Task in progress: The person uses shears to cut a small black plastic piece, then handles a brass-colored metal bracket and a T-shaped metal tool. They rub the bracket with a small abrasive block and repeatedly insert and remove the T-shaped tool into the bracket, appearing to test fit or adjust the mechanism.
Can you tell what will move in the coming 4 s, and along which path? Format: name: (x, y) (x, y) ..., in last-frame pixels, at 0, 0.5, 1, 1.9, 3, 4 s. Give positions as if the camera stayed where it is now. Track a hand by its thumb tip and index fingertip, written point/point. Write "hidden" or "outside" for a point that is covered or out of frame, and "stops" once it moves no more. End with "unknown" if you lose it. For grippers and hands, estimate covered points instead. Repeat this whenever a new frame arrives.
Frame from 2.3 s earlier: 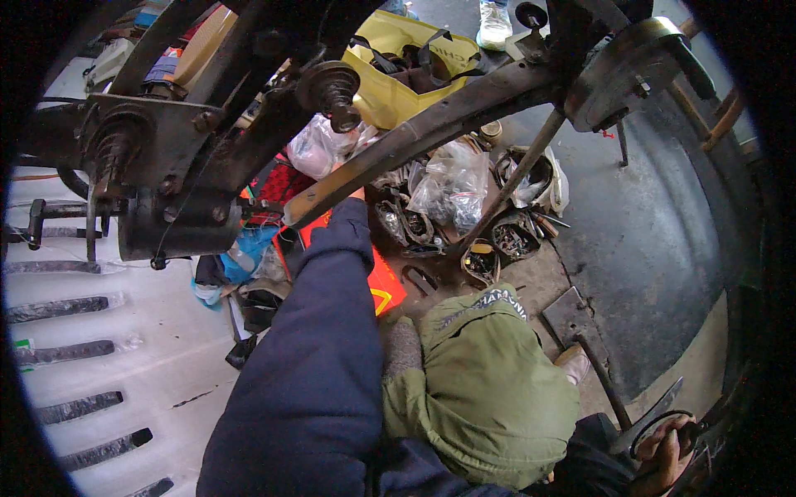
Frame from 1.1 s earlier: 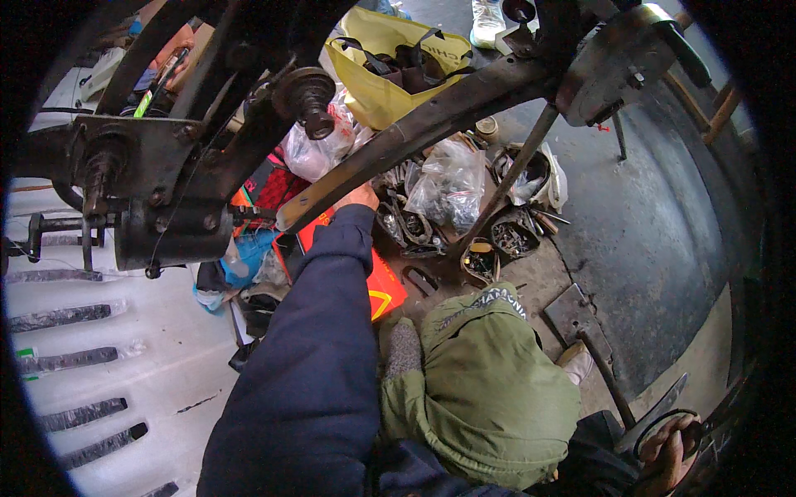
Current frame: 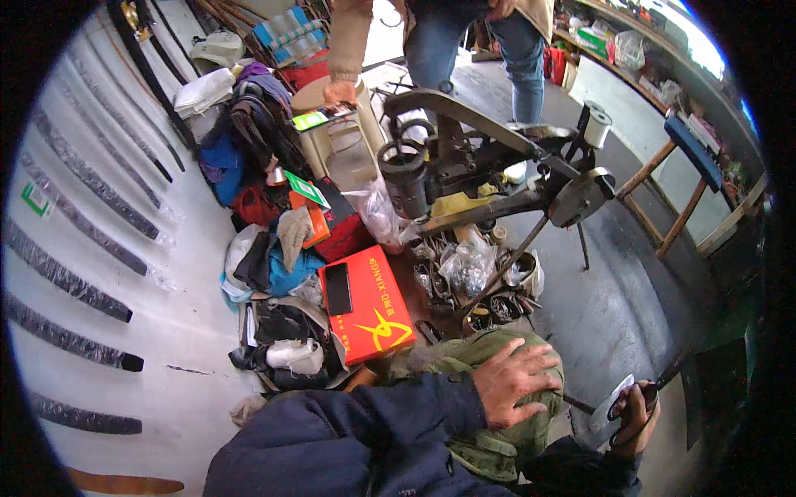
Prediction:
black-handled metal shears: (637, 400) (664, 474) outside outside (473, 374) (374, 270)
left hand: (539, 409)/(557, 385) (528, 392)/(550, 354) (511, 353)/(540, 321) (534, 337)/(552, 320) (471, 354)/(493, 357) (375, 275)/(362, 264)
right hand: (640, 384)/(638, 383) (675, 470)/(677, 450) outside outside (520, 455)/(543, 415) (614, 478)/(619, 470)

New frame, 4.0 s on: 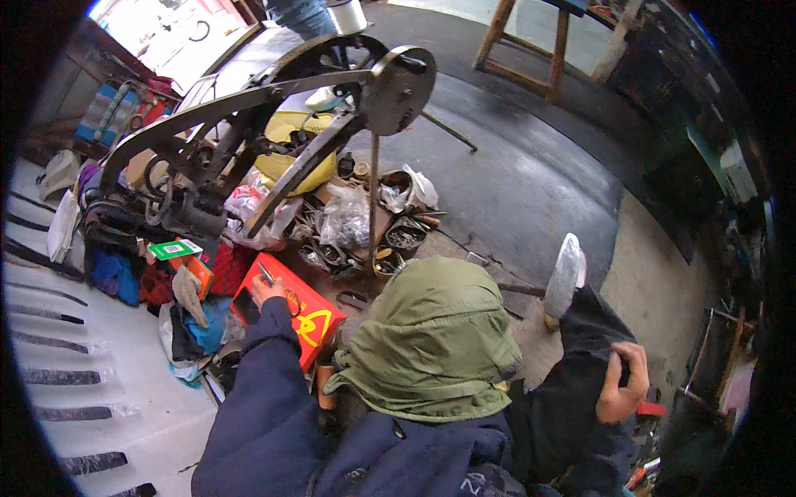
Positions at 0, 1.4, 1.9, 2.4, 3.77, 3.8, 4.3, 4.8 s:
black-handled metal shears: (269, 278) (280, 296) stops
left hand: (278, 278)/(262, 277) (497, 256)/(499, 240) (591, 193)/(584, 162) (583, 214)/(594, 200) (591, 212)/(599, 210) (593, 215)/(599, 210) (549, 176)/(560, 166) (562, 182)/(562, 172)
right hand: (618, 359)/(618, 348) (597, 211)/(597, 179) (575, 197)/(588, 164) (566, 217)/(570, 197) (567, 225)/(567, 199) (562, 228)/(563, 200) (526, 196)/(532, 179) (662, 293)/(659, 290)

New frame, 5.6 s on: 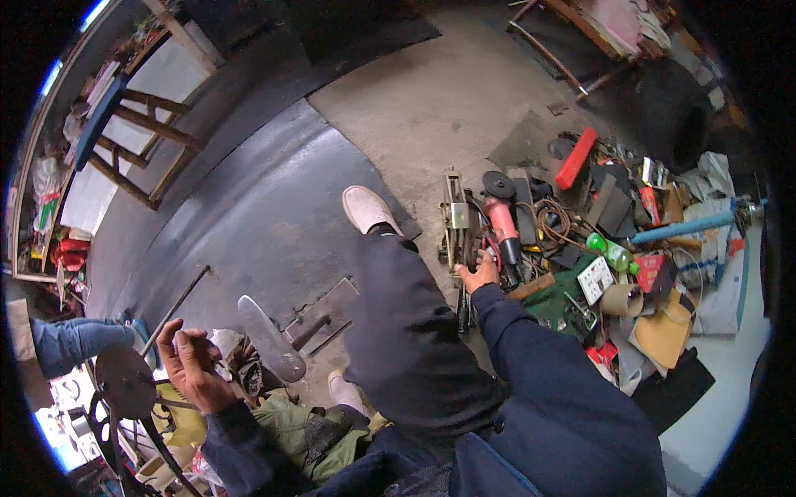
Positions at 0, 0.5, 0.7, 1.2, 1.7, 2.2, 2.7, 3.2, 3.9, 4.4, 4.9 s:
brass-colored scissor jack: (458, 221) (458, 221) (458, 221) (458, 221) (463, 196) (453, 160) (224, 336) (234, 378) (242, 361) (244, 346) (244, 319)
left hand: (177, 334)/(177, 320) (179, 332)/(175, 316) (179, 333)/(173, 314) (171, 406)/(164, 392) (226, 453)/(224, 446) (233, 442)/(224, 437) (234, 445)/(225, 441) (235, 438)/(226, 435) (286, 467)/(283, 462) (353, 478)/(353, 475) (393, 467)/(385, 467)
right hand: (457, 267)/(481, 250) (455, 228)/(480, 212) (463, 271)/(475, 257) (468, 258)/(483, 245) (462, 218)/(485, 205) (468, 170)/(475, 143) (272, 295)/(227, 260) (266, 343)/(234, 304) (279, 314)/(234, 295) (268, 293)/(214, 259) (267, 271)/(224, 218)

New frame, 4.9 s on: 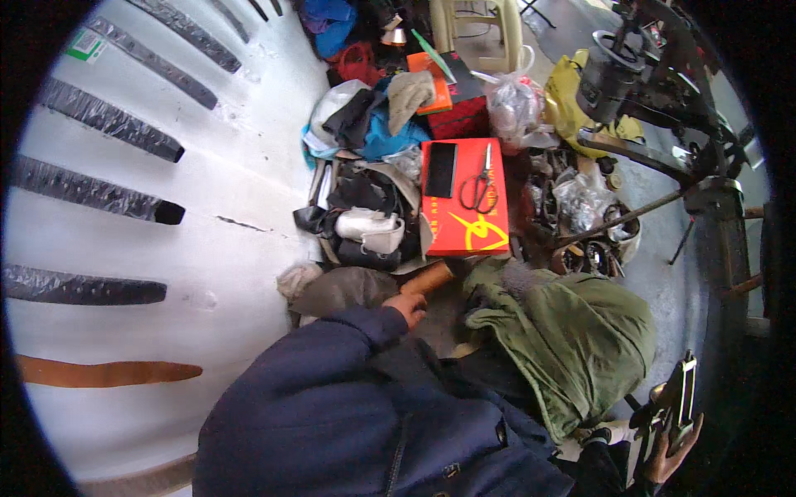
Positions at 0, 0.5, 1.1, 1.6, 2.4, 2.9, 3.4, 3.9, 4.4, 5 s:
brass-colored scissor jack: (674, 413) (674, 408) (655, 436) stops
gray knitted rag: (297, 280) (297, 280) (311, 238) (724, 395) (667, 465) (696, 428) (678, 448) (665, 458) (666, 443) (670, 425)
left hand: (422, 314)/(423, 300) (339, 266)/(333, 245) (309, 233)/(304, 217) (702, 368)/(738, 365) (704, 376)/(727, 345) (667, 459)/(684, 465) (665, 447)/(683, 436) (683, 436)/(685, 431) (683, 422)/(691, 409) (695, 402)/(697, 390)
right hand: (670, 433)/(699, 416) (675, 430)/(705, 415) (686, 432)/(722, 410) (704, 455)/(708, 429) (681, 479)/(701, 451) (681, 430)/(692, 427) (684, 455)/(688, 450) outside (504, 442)/(502, 437) (493, 416)/(490, 412)

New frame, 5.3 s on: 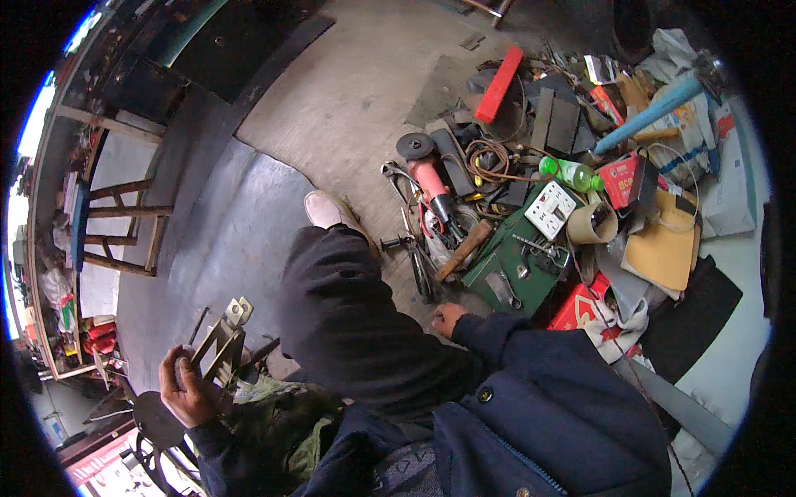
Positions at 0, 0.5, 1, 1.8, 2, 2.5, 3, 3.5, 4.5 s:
gray knitted rag: (209, 390) (211, 393) (208, 390) (209, 389) (209, 389) (206, 388) hidden hidden (200, 365)
T-shaped metal tool: hidden hidden hidden (465, 312) (463, 306) (421, 285) (333, 241) (174, 158) (193, 245)
left hand: (179, 358)/(180, 348) (184, 369)/(182, 356) (185, 372)/(181, 357) (186, 373)/(181, 357) (186, 373)/(181, 357) (190, 372)/(182, 357) (204, 356)/(189, 345) (208, 341)/(193, 332) (203, 356)/(186, 346)
right hand: (431, 324)/(435, 316) (429, 289)/(436, 273) (454, 310)/(460, 284) (470, 324)/(475, 295) (459, 316)/(472, 310) (467, 326)/(478, 320) (444, 242)/(454, 243) (183, 174)/(196, 173) (170, 220)/(177, 218)

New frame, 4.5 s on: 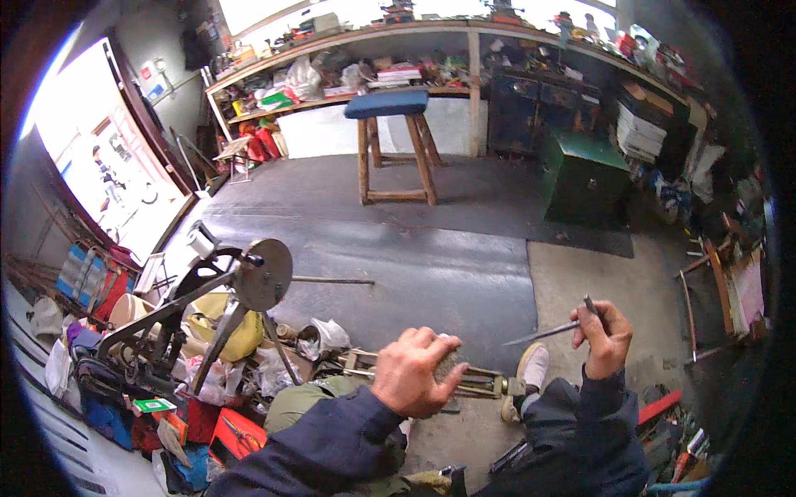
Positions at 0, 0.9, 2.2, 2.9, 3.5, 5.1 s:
T-shaped metal tool: (562, 328) (579, 350) (574, 367) (518, 382) (521, 386) (533, 403)
left hand: (462, 367)/(457, 343) (456, 366)/(453, 342) (449, 363)/(447, 339) (451, 364)/(449, 341) (455, 369)/(450, 344) (459, 388)/(464, 348)
right hand: (586, 309)/(581, 309) (615, 335)/(611, 321) (602, 352)/(599, 336) (528, 378)/(531, 366) (512, 388)/(520, 360) (506, 358)/(508, 363)

